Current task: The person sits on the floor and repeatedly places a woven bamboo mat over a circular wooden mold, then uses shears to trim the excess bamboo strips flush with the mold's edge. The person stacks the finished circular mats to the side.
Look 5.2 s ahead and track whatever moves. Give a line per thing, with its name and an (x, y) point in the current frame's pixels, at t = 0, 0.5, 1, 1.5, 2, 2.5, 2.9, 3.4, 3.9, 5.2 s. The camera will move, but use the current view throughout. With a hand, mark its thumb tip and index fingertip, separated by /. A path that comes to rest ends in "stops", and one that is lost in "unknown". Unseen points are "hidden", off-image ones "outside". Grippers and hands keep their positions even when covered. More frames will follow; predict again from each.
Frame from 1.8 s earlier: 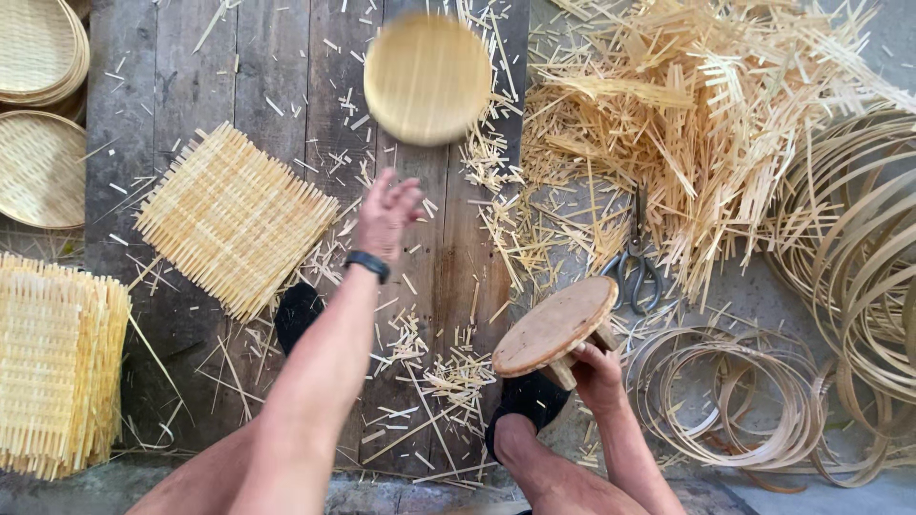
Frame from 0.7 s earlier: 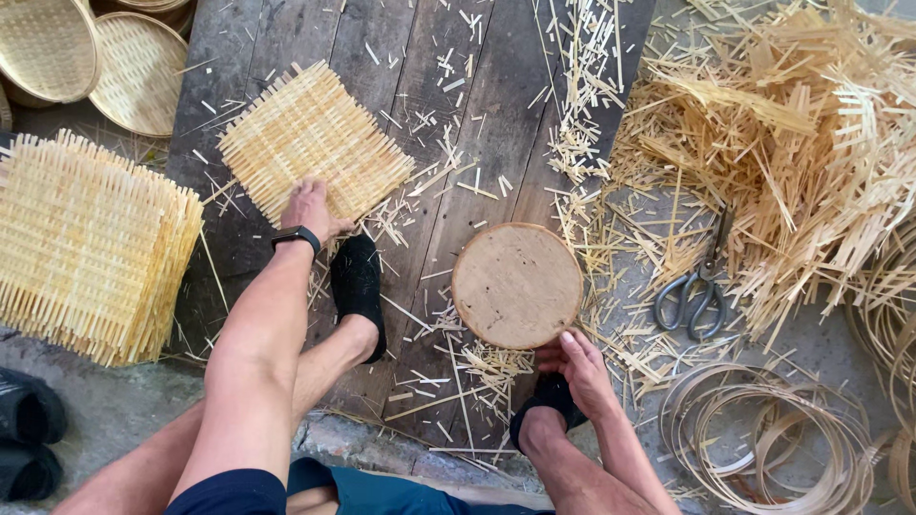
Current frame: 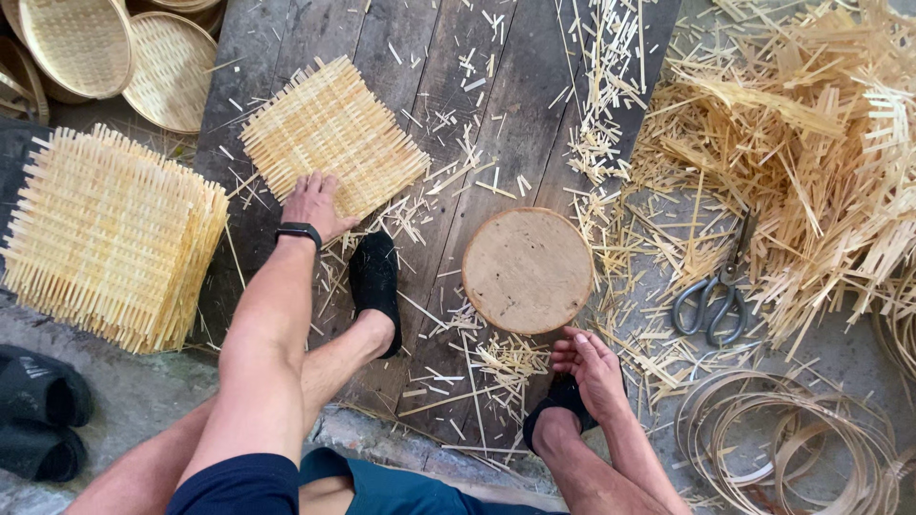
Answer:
square woven bamboo mat: (334, 140) (331, 139) (316, 116) (316, 111) (238, 60) (186, 18) (547, 286) (544, 286) (556, 286) (556, 286)
square woven bamboo mat: hidden hidden hidden (350, 149) (369, 175) (387, 199) stops
thin bamboo hoop: hidden hidden hidden hidden hidden hidden hidden hidden (794, 474) (671, 320)
left hand: (349, 215)/(329, 172) (354, 213)/(332, 178) (319, 167)/(323, 152) (296, 152)/(296, 129) (223, 118)/(225, 111) (241, 98)/(238, 91) (498, 365)/(515, 348) (467, 276)/(463, 265) (442, 250)/(426, 229) (582, 239)/(579, 268)
right hand: (578, 341)/(564, 333) (576, 344)/(562, 337) (579, 341)/(567, 334) (580, 338)/(568, 332) (582, 339)/(570, 332) (595, 332)/(578, 325) (589, 318)/(593, 309) (587, 321)/(595, 311) (748, 424)/(774, 430) (813, 305)/(764, 331)

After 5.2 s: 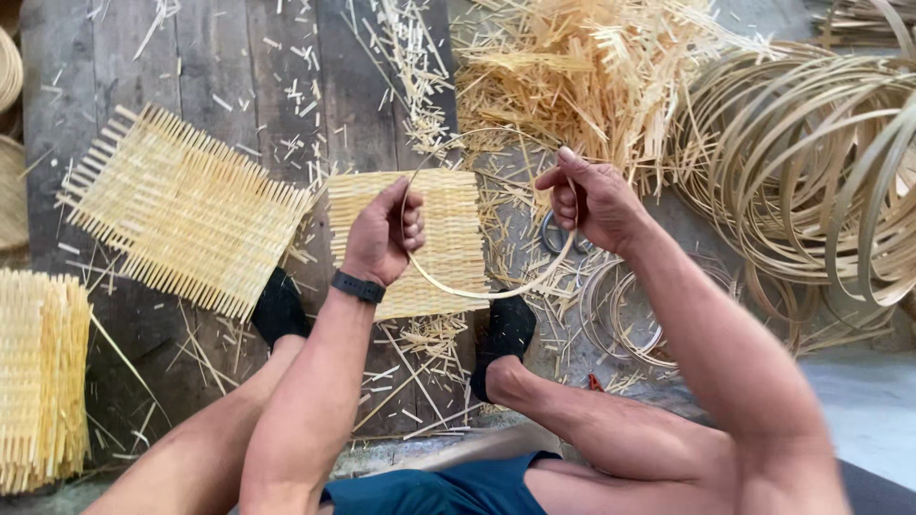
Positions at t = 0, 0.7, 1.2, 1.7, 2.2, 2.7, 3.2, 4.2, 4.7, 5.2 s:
square woven bamboo mat: (408, 243) (408, 243) (408, 243) (408, 243) (408, 243) (408, 243) (411, 218) (420, 198) (412, 218) (409, 224)
thin bamboo hoop: (490, 213) (424, 224) (404, 234) (406, 238) (416, 241) (421, 234) (419, 233) (416, 221) (412, 231) (408, 237)
left hand: (399, 181)/(408, 206) (337, 194)/(345, 218) (346, 241)/(336, 230) (350, 247)/(343, 231) (360, 248)/(351, 244) (365, 248)/(357, 244) (379, 224)/(361, 200) (403, 168)/(404, 156) (400, 163)/(393, 182) (403, 166)/(398, 181)
right hand: (564, 153)/(548, 188) (506, 180)/(510, 214) (461, 223)/(467, 213) (462, 229)/(469, 218) (471, 230)/(477, 221) (474, 223)/(481, 213) (445, 250)/(447, 200) (402, 262)/(388, 231) (422, 166)/(421, 167) (442, 174)/(434, 193)

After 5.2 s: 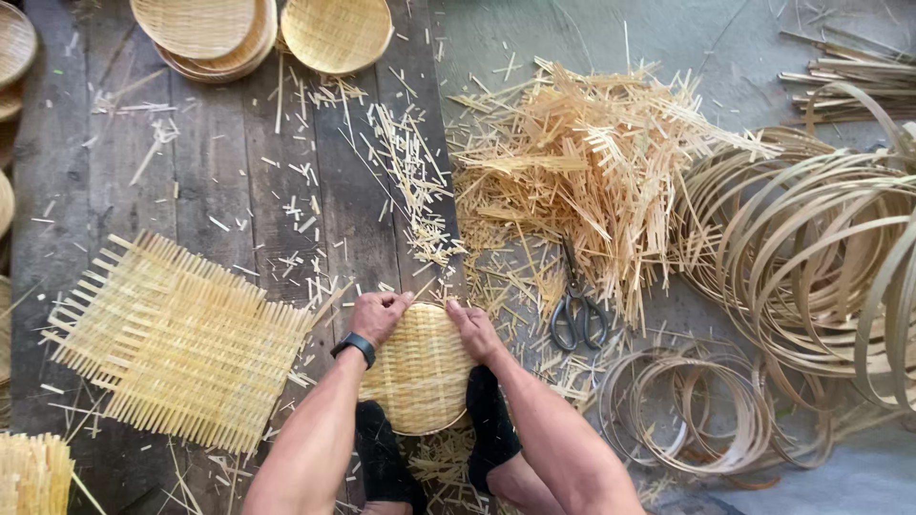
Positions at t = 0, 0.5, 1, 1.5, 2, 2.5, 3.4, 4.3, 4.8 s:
round wooden mold: hidden hidden (458, 319) (414, 389) (425, 383) (440, 384) (438, 398) (439, 396) (423, 396)
square woven bamboo mat: (417, 366) (425, 365) (453, 340) (414, 387) (427, 380) (440, 384) (436, 400) (436, 396) (419, 397)
thin bamboo hoop: (417, 368) (425, 366) (457, 336) (412, 390) (424, 385) (440, 385) (435, 398) (437, 397) (421, 396)
metal shears: (575, 302) (575, 302) (575, 302) (559, 318) (569, 394) (508, 364) (492, 353) stops
left hand: (410, 296)/(406, 308) (400, 299)/(384, 328) (444, 375)/(434, 354) (455, 409)/(408, 354) (455, 404)/(443, 346) (458, 404)/(429, 346) (424, 415)/(456, 357) (451, 439)/(448, 358) (451, 427)/(439, 355)
right hand: (450, 301)/(443, 317) (482, 300)/(481, 301) (637, 296)/(647, 303) (558, 357)/(577, 336) (554, 421)/(575, 415) (525, 385)/(544, 366) (523, 360)/(532, 350) (516, 362)/(531, 351) (518, 354)/(525, 345)

